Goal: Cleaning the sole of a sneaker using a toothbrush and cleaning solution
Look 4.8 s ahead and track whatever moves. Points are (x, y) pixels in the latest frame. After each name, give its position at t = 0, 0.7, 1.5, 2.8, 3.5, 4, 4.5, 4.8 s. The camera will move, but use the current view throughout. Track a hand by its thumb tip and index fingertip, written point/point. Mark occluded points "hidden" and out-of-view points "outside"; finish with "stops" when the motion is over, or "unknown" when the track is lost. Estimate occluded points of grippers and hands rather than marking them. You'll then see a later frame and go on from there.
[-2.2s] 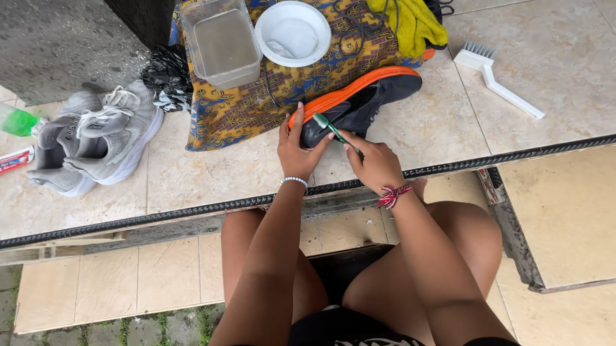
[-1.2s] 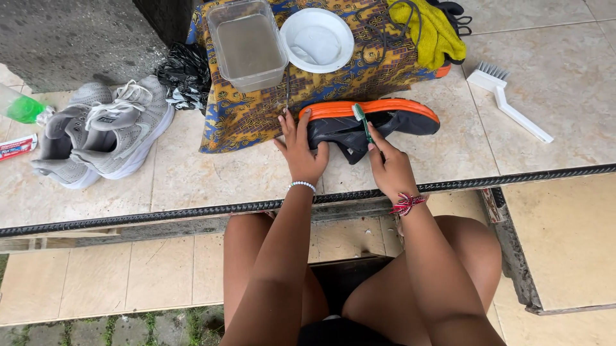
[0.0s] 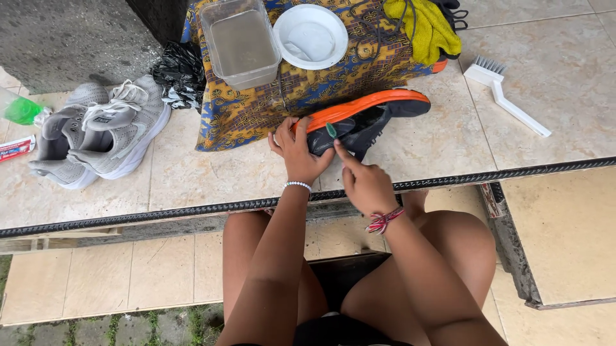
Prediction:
black sneaker with orange sole: (361, 120) (365, 121) (360, 118) (360, 116) (369, 134) (366, 132) (357, 134) (372, 128)
green toothbrush: (337, 140) (389, 107) (347, 69) (343, 85) (362, 97) (358, 85) (320, 65) (269, 36)
right hand: (349, 170)/(333, 144) (388, 126)/(392, 110) (352, 84)/(363, 78) (357, 96)/(361, 93) (366, 107)/(382, 118) (363, 109)/(365, 89) (344, 84)/(330, 64) (303, 56)/(283, 42)

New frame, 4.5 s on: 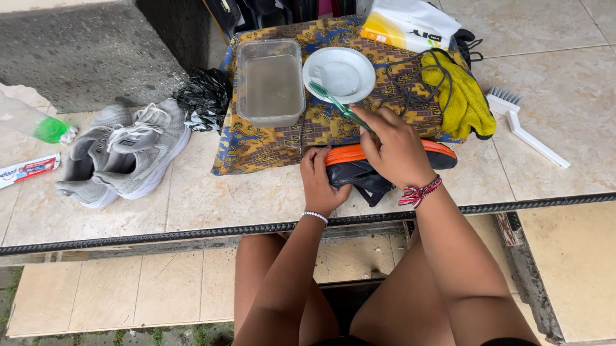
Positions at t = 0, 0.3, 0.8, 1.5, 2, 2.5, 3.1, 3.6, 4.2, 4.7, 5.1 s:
black sneaker with orange sole: (375, 168) (391, 164) (383, 164) (391, 166) (398, 169) (397, 168) (397, 167) (394, 167) (383, 172) (377, 172) (385, 167)
green toothbrush: (344, 108) (297, 82) (280, 101) (374, 174) (384, 174) (403, 175) (396, 172) (353, 194) (343, 120) (285, 92) (350, 167)
left hand: (351, 178)/(329, 149) (352, 177)/(330, 149) (352, 177)/(329, 150) (354, 181)/(333, 148) (352, 183)/(344, 151) (352, 185)/(342, 152) (352, 185)/(339, 148) (349, 186)/(330, 148) (362, 196)/(354, 157) (357, 179)/(354, 161) (353, 177)/(350, 163)
right hand: (366, 127)/(354, 107) (328, 101)/(309, 87) (298, 100)/(289, 100) (397, 194)/(379, 183) (396, 202)/(384, 197) (412, 202)/(399, 198) (402, 204)/(392, 199) (367, 218)/(349, 200) (364, 146)/(352, 125) (295, 94)/(296, 94) (367, 192)/(358, 172)

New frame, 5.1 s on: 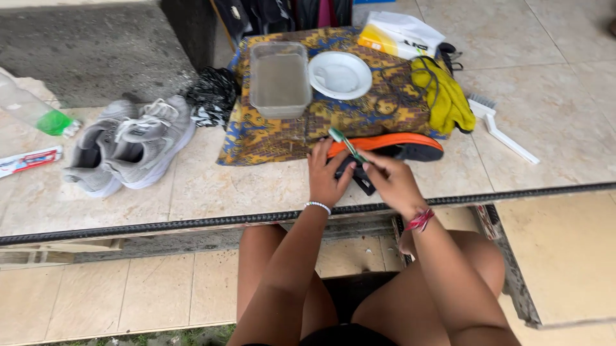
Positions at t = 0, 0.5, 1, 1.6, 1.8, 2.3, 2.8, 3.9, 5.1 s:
black sneaker with orange sole: (381, 154) (387, 160) (387, 159) (386, 160) (386, 161) (391, 153) (393, 151) (385, 153) (384, 153)
green toothbrush: (352, 150) (370, 184) (413, 158) (401, 149) (403, 149) (419, 147) (420, 155) (424, 153) (415, 144)
left hand: (353, 164)/(350, 151) (355, 167)/(356, 151) (355, 167)/(355, 149) (372, 189)/(367, 182) (387, 195)/(384, 181) (392, 168)/(388, 153) (397, 173)/(385, 150) (386, 182)/(387, 136) (387, 183)/(388, 129)
right hand: (367, 172)/(359, 155) (377, 204)/(368, 186) (414, 182)/(409, 155) (412, 163)/(401, 143) (411, 162)/(403, 142) (423, 163)/(421, 138) (422, 175)/(417, 156) (427, 170)/(421, 151) (418, 162)/(415, 142)

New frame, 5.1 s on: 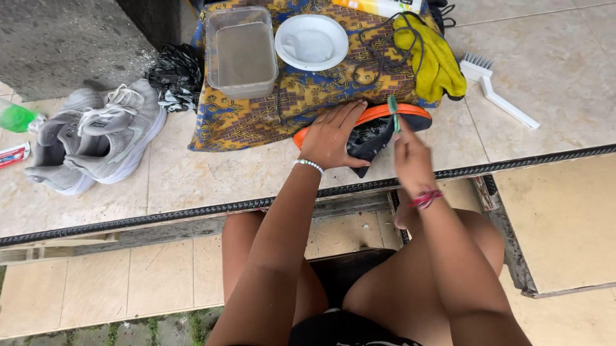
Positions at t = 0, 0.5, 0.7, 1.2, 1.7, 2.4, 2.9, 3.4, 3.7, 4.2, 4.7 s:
black sneaker with orange sole: (364, 131) (364, 132) (364, 135) (364, 136) (366, 137) (365, 136) (365, 132) (364, 137) (363, 137) (359, 134) (336, 137)
green toothbrush: (396, 119) (370, 140) (386, 122) (403, 110) (360, 151) (374, 140) (356, 151) (378, 128) (378, 126) (368, 140) (277, 55)
left hand: (369, 164)/(366, 104) (367, 164)/(365, 112) (370, 165)/(368, 114) (372, 168)/(361, 118) (371, 164)/(361, 101) (370, 165)/(359, 102) (362, 154)/(362, 103) (369, 165)/(363, 136) (357, 174)/(342, 165) (332, 144)/(332, 158) (313, 137)/(315, 153)
right hand: (400, 140)/(395, 117) (377, 166)/(369, 141) (393, 143)/(385, 113) (408, 132)/(403, 106) (364, 177)/(355, 149) (379, 162)/(364, 131) (361, 172)/(347, 150) (384, 142)/(379, 127) (383, 137)/(379, 121) (374, 147)/(362, 129) (310, 72)/(289, 51)

